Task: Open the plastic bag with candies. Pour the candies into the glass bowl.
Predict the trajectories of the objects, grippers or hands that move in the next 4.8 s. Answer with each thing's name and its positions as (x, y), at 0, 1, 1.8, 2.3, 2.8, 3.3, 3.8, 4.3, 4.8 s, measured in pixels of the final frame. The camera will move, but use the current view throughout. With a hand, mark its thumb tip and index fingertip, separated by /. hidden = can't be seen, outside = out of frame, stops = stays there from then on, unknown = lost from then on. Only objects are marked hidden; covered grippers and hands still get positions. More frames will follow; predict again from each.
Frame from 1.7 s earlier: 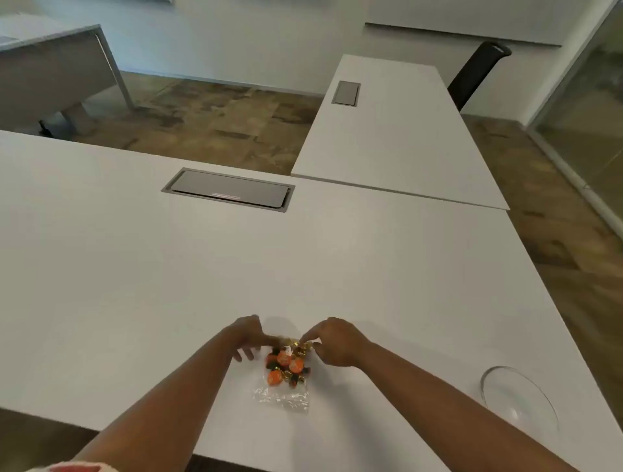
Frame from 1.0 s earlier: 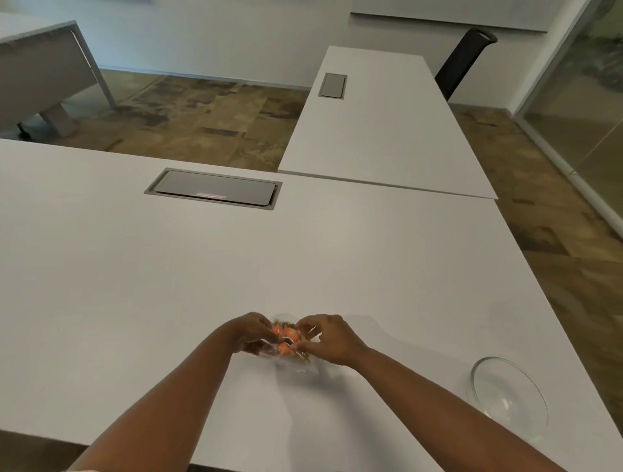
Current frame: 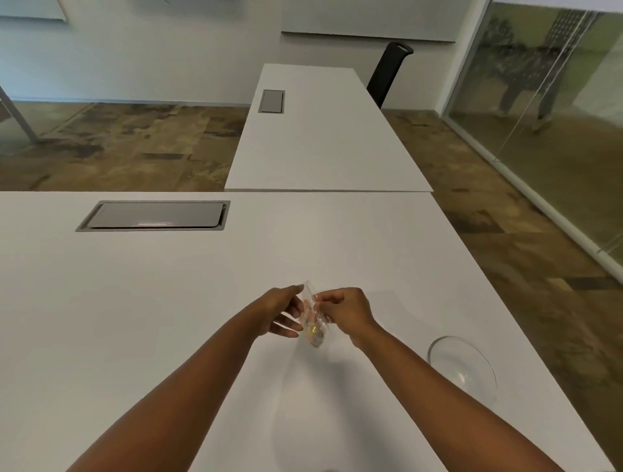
clear plastic bag: (313, 318) (341, 322) (348, 316) (350, 318) (347, 310) (340, 310) (334, 308) (353, 291) (395, 295)
glass bowl: (462, 370) (462, 370) (462, 370) (462, 370) (462, 370) (460, 372) (413, 357) (397, 354) (397, 354)
orange and gold wrapped candies: (313, 328) (341, 332) (353, 326) (352, 327) (345, 317) (338, 320) (331, 317) (352, 301) (407, 297)
left hand: (302, 286)/(303, 311) (342, 287)/(345, 306) (340, 288)/(349, 299) (339, 290)/(347, 300) (336, 289)/(340, 298) (328, 294)/(335, 299) (325, 291)/(329, 298) (342, 272)/(348, 280) (372, 280)/(375, 288)
right hand: (318, 306)/(314, 300) (333, 307)/(342, 297) (339, 293)/(338, 295) (344, 294)/(342, 296) (362, 290)/(362, 288) (451, 359)/(451, 344) (425, 343)/(418, 347) (399, 298)/(400, 300) (407, 300)/(394, 297)

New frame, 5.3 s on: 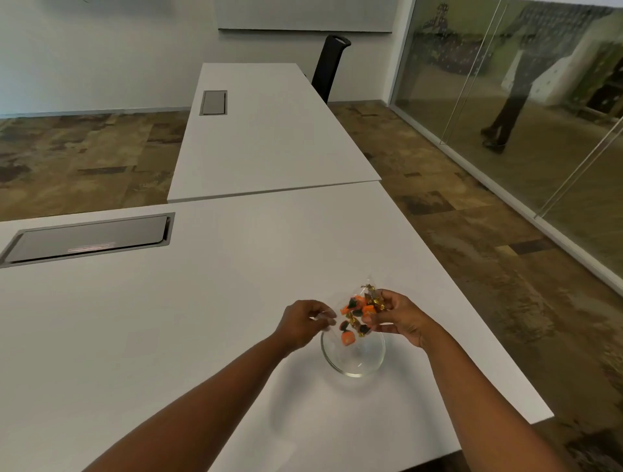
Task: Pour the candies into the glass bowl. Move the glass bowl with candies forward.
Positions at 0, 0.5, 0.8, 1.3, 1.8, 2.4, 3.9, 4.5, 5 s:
clear plastic bag: (356, 311) (357, 323) (353, 324) (349, 324) (352, 309) (340, 295) (298, 377) stops
glass bowl: (353, 347) (353, 347) (353, 347) (353, 347) (353, 347) (353, 347) (352, 343) (316, 302) (295, 265)
orange and gold wrapped candies: (359, 315) (358, 327) (356, 329) (348, 348) (347, 353) (347, 353) (346, 349) (310, 309) (292, 274)
left hand: (330, 321)/(332, 317) (327, 333)/(325, 326) (326, 332)/(326, 328) (325, 337)/(329, 331) (341, 327)/(335, 307) (325, 303)/(331, 304) (286, 355)/(253, 334) (292, 291)/(306, 303) (277, 262)/(286, 268)
right hand: (361, 320)/(360, 297) (362, 330)/(360, 312) (365, 323)/(359, 311) (364, 317)/(358, 309) (354, 300)/(351, 293) (359, 300)/(360, 294) (371, 350)/(364, 336) (335, 301)/(329, 297) (311, 252)/(307, 262)

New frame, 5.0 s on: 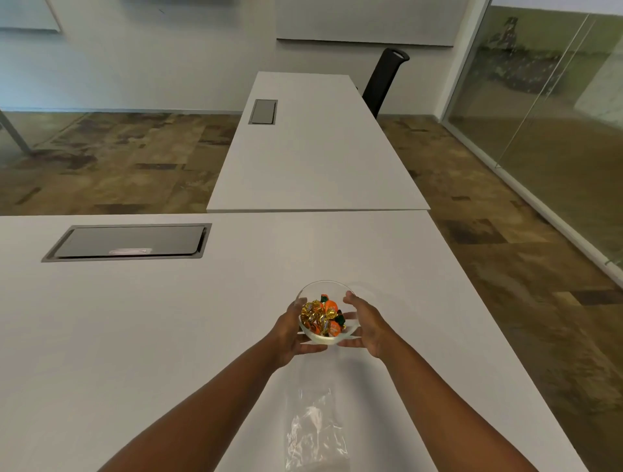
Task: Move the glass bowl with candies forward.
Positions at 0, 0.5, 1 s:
glass bowl: (327, 312) (326, 278) (324, 274)
orange and gold wrapped candies: (322, 317) (323, 282) (321, 278)
left hand: (308, 302)/(316, 308) (307, 269)/(312, 274) (302, 265)/(305, 268)
right hand: (347, 295)/(340, 303) (350, 272)/(344, 270) (346, 272)/(340, 266)

